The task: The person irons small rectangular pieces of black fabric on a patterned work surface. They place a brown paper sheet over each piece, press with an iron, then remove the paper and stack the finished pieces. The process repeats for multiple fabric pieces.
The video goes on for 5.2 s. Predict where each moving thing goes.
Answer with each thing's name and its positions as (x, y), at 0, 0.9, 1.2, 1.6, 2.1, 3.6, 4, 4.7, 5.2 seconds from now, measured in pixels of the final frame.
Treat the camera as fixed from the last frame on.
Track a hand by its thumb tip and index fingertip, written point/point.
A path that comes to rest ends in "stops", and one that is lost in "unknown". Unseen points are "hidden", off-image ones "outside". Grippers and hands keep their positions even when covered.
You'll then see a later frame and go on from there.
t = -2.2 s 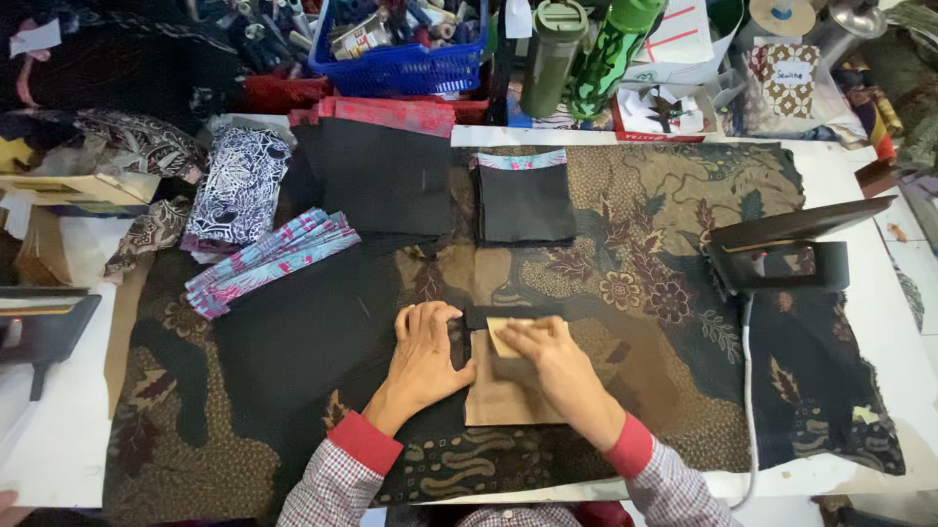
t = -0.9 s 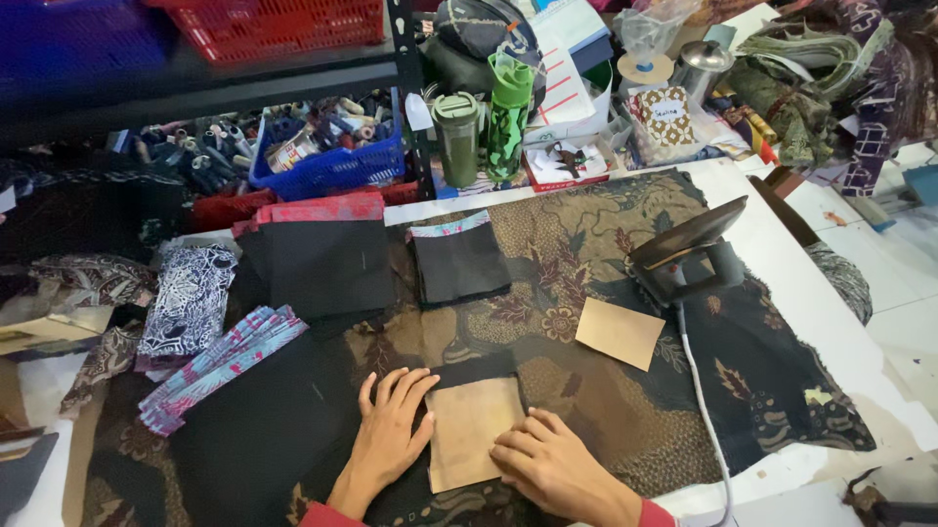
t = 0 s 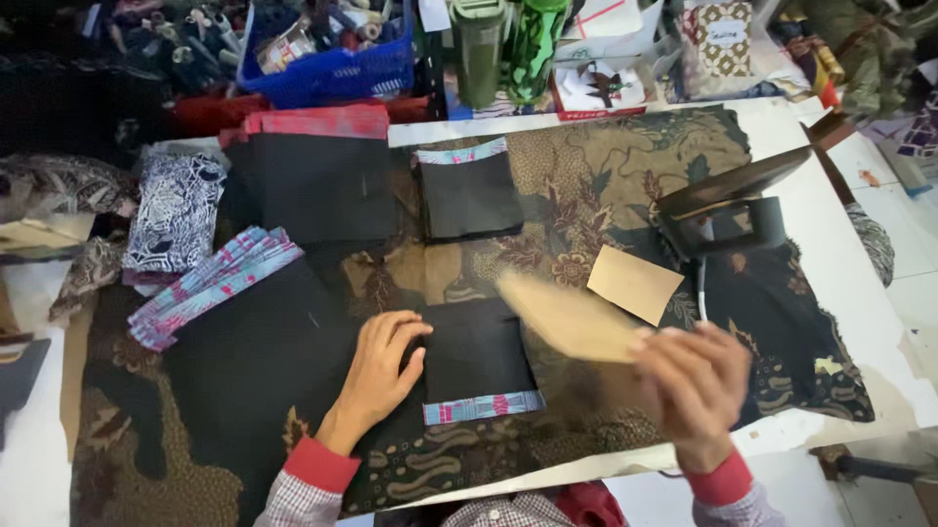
large brown paper template: (575, 319) (598, 249) stops
clothes iron: (725, 206) (725, 206) (725, 206) (725, 206) (725, 206) (628, 408) (629, 407) (725, 209) (725, 190)
left hand: (420, 354)/(423, 332) (415, 431)/(428, 416) (429, 420)/(432, 409) (438, 388)/(439, 377) (429, 317)/(427, 304) (441, 322)/(437, 307) (440, 322)/(435, 306) (440, 323)/(430, 300) (439, 321)/(432, 294)
right hand: (627, 356)/(632, 343) (541, 418)/(523, 396) (518, 437)/(523, 396) (542, 397)/(540, 383) (507, 290)/(502, 279) (581, 401)/(621, 401) (579, 401)/(619, 397) (745, 210)/(753, 204) (537, 306)/(549, 302)

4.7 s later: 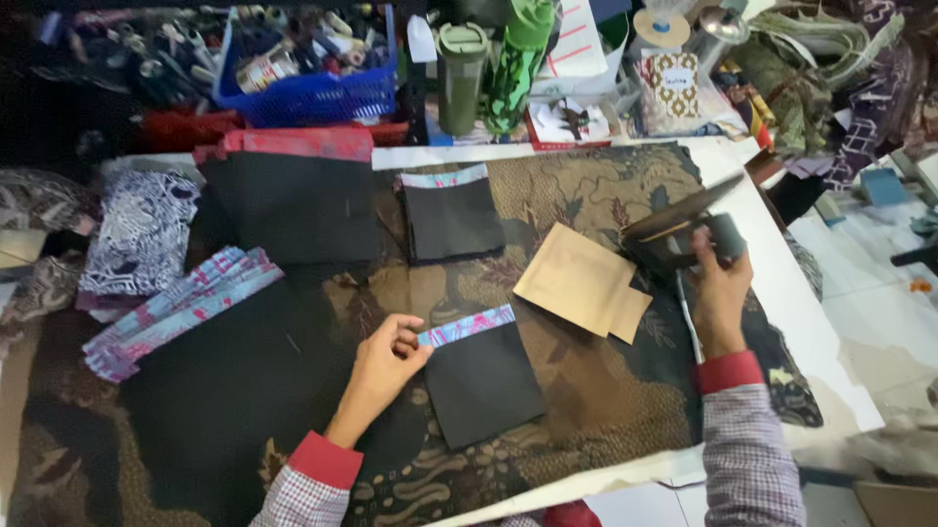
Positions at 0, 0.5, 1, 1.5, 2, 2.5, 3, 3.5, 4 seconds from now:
black fabric pocket piece with blue-pink trim: (482, 376) (480, 375) (467, 268) (447, 199) (450, 203) (452, 196) (449, 188) stops
left hand: (429, 348)/(418, 325) (428, 346)/(420, 319) (414, 238)/(403, 216) (400, 157)/(394, 148) (400, 165)/(393, 154) (443, 247)/(446, 230) (447, 217)/(443, 211) (423, 237)/(432, 219) (428, 227)/(431, 213)
right hand: (704, 238)/(709, 233) (523, 329)/(532, 324) (509, 224)/(505, 227) (479, 157)/(478, 161) (484, 166)/(496, 163) (501, 235)/(502, 224) (492, 190)/(489, 188) (501, 226)/(495, 217) (499, 212)/(495, 204)

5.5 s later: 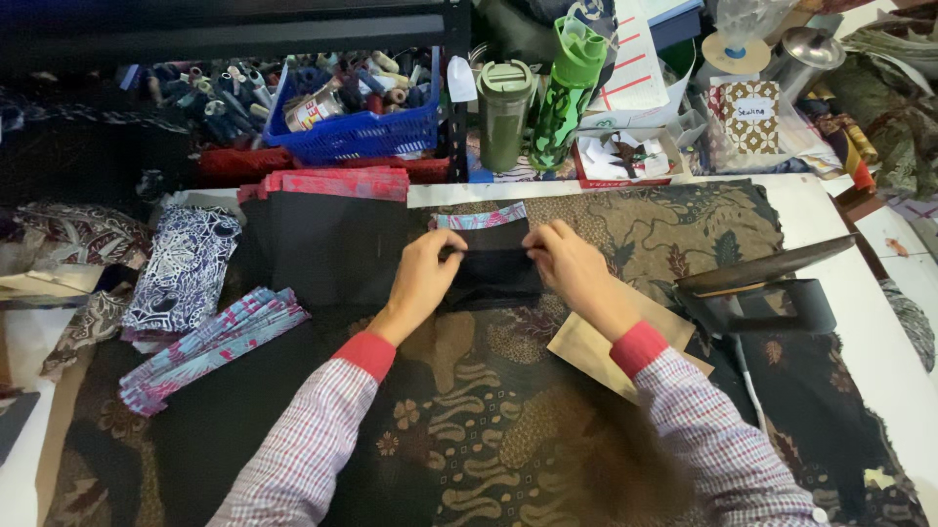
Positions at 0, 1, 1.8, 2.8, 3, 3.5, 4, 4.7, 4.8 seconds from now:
large brown paper template: (619, 338) (619, 338) (619, 338) (599, 344) (608, 336) (619, 337) (654, 328) (513, 419) (498, 434)
black fabric pocket piece with blue-pink trim: (487, 240) (485, 259) (483, 261) stops
black fabric pocket piece with blue-pink trim: hidden hidden hidden hidden hidden (260, 414) (469, 360) (497, 493) (491, 443)
left hand: (459, 253)/(459, 244) (452, 302)/(452, 301) (506, 291)/(481, 227) (240, 358)/(228, 349) (253, 357)/(242, 349) (239, 360)/(231, 358) (464, 409)/(467, 397) outside outside
right hand: (531, 252)/(529, 242) (536, 301)/(518, 288) (510, 251)/(518, 215) (600, 392)/(602, 344) (611, 386)/(614, 343) (620, 383)/(618, 355) (694, 394)/(690, 362) (569, 477)/(535, 444) (554, 488)/(516, 454)

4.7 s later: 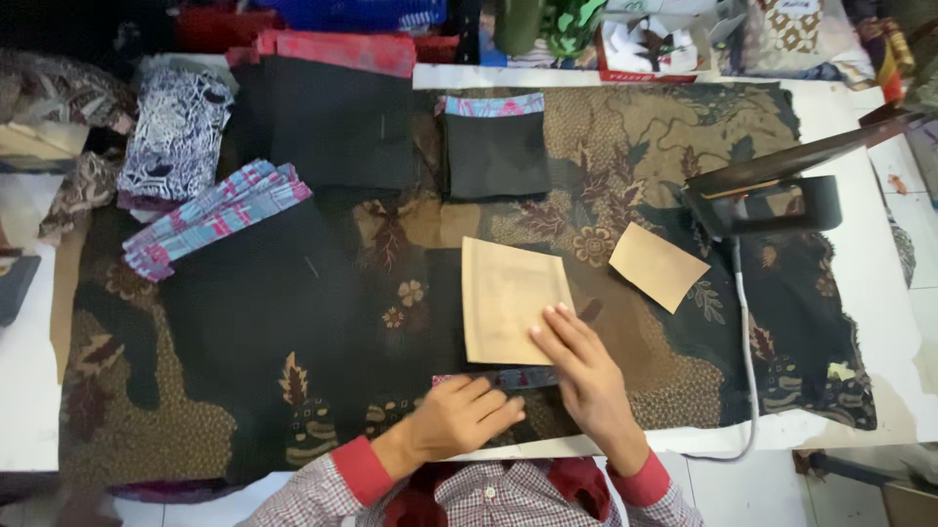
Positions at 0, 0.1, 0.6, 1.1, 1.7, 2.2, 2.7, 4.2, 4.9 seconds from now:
large brown paper template: (516, 303) (499, 317) (490, 327) (491, 327) (489, 325) (491, 324) (488, 326) (498, 321) (496, 325)
black fabric pocket piece with blue-pink trim: (491, 372) (490, 325) (484, 259) (484, 259) (485, 256) (486, 256) (481, 262) (493, 256) (492, 256)
left hand: (511, 415)/(511, 404) (483, 408)/(480, 402) (446, 367)/(433, 293) (447, 373)/(433, 291) (447, 383)/(434, 290) (450, 384)/(437, 290) (446, 383)/(432, 294) (448, 370)/(443, 292) (475, 382)/(478, 303)
right hand: (563, 362)/(534, 329) (547, 371)/(514, 338) (513, 388)/(499, 352) (527, 371)/(518, 338) (538, 362)/(527, 328) (541, 362)/(530, 326) (531, 379)/(527, 327) (550, 359)/(536, 324) (553, 361)/(534, 326)

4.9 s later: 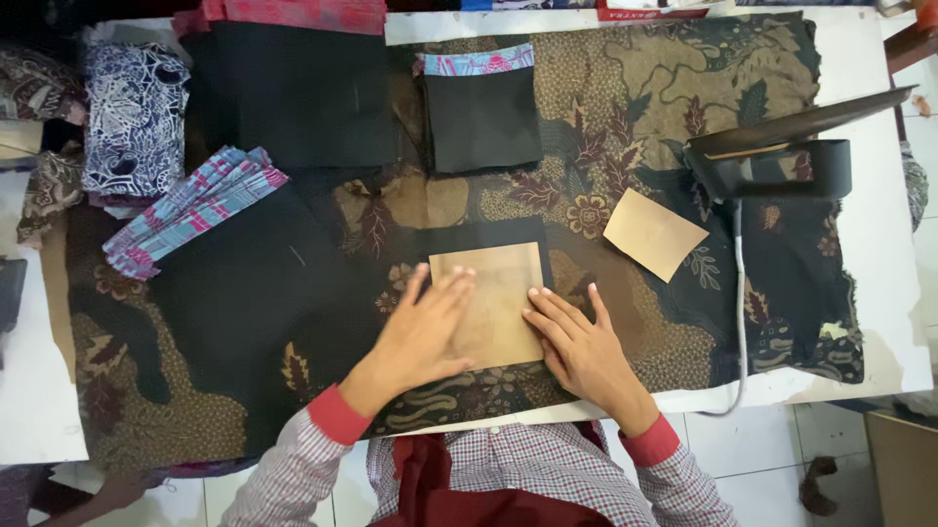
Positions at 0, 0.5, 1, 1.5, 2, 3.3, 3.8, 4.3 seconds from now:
clothes iron: (774, 155) (774, 155) (774, 155) (774, 155) (774, 155) (623, 363) (589, 360) (571, 338)
left hand: (467, 363)/(468, 285) (499, 353)/(532, 293) (514, 341)/(549, 290) (526, 348)/(583, 303) (516, 338)/(555, 307) (504, 342)/(545, 309) (502, 346)/(539, 308) (491, 332)/(520, 283)
right hand: (546, 343)/(527, 310) (554, 352)/(577, 310) (551, 355)/(574, 325) (553, 354)/(566, 336) (552, 372)/(558, 342) (624, 336)/(653, 337) (583, 342)/(620, 350) (566, 316)/(604, 328)

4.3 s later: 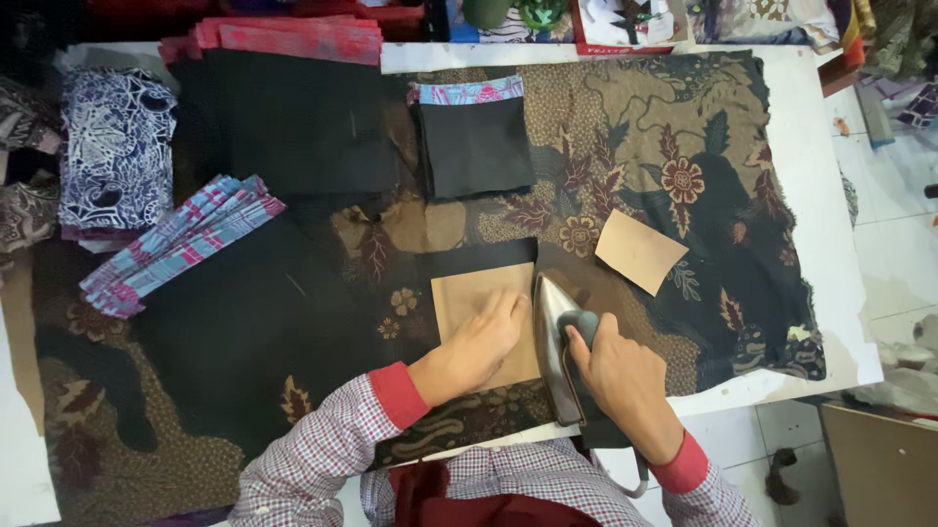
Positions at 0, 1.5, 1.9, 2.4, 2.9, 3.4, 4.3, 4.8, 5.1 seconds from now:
small brown paper card: (640, 252) (640, 252) (640, 252) (640, 252) (605, 243) (548, 283) (614, 218) stops
black fabric pocket piece with blue-pink trim: (482, 258) (482, 258) (482, 258) (482, 258) (482, 258) (482, 258) (482, 258) (482, 258) (465, 266)
clothes iron: (576, 353) (582, 364) (737, 260) (745, 187) stops
left hand: (494, 352)/(520, 303) (493, 346)/(538, 275) (488, 349)/(532, 283) (489, 343)/(532, 283) (488, 352)/(530, 283) (487, 357)/(508, 279) (464, 361)/(479, 307) (407, 363)/(406, 329) (430, 385)/(414, 357)
right hand: (570, 332)/(605, 340) (576, 343)/(608, 346) (744, 294)/(778, 279) (708, 258)/(733, 244) (622, 277)/(618, 245) (560, 306)/(533, 280) (574, 269)/(572, 233) (466, 381)/(450, 328) (467, 382)/(451, 329)

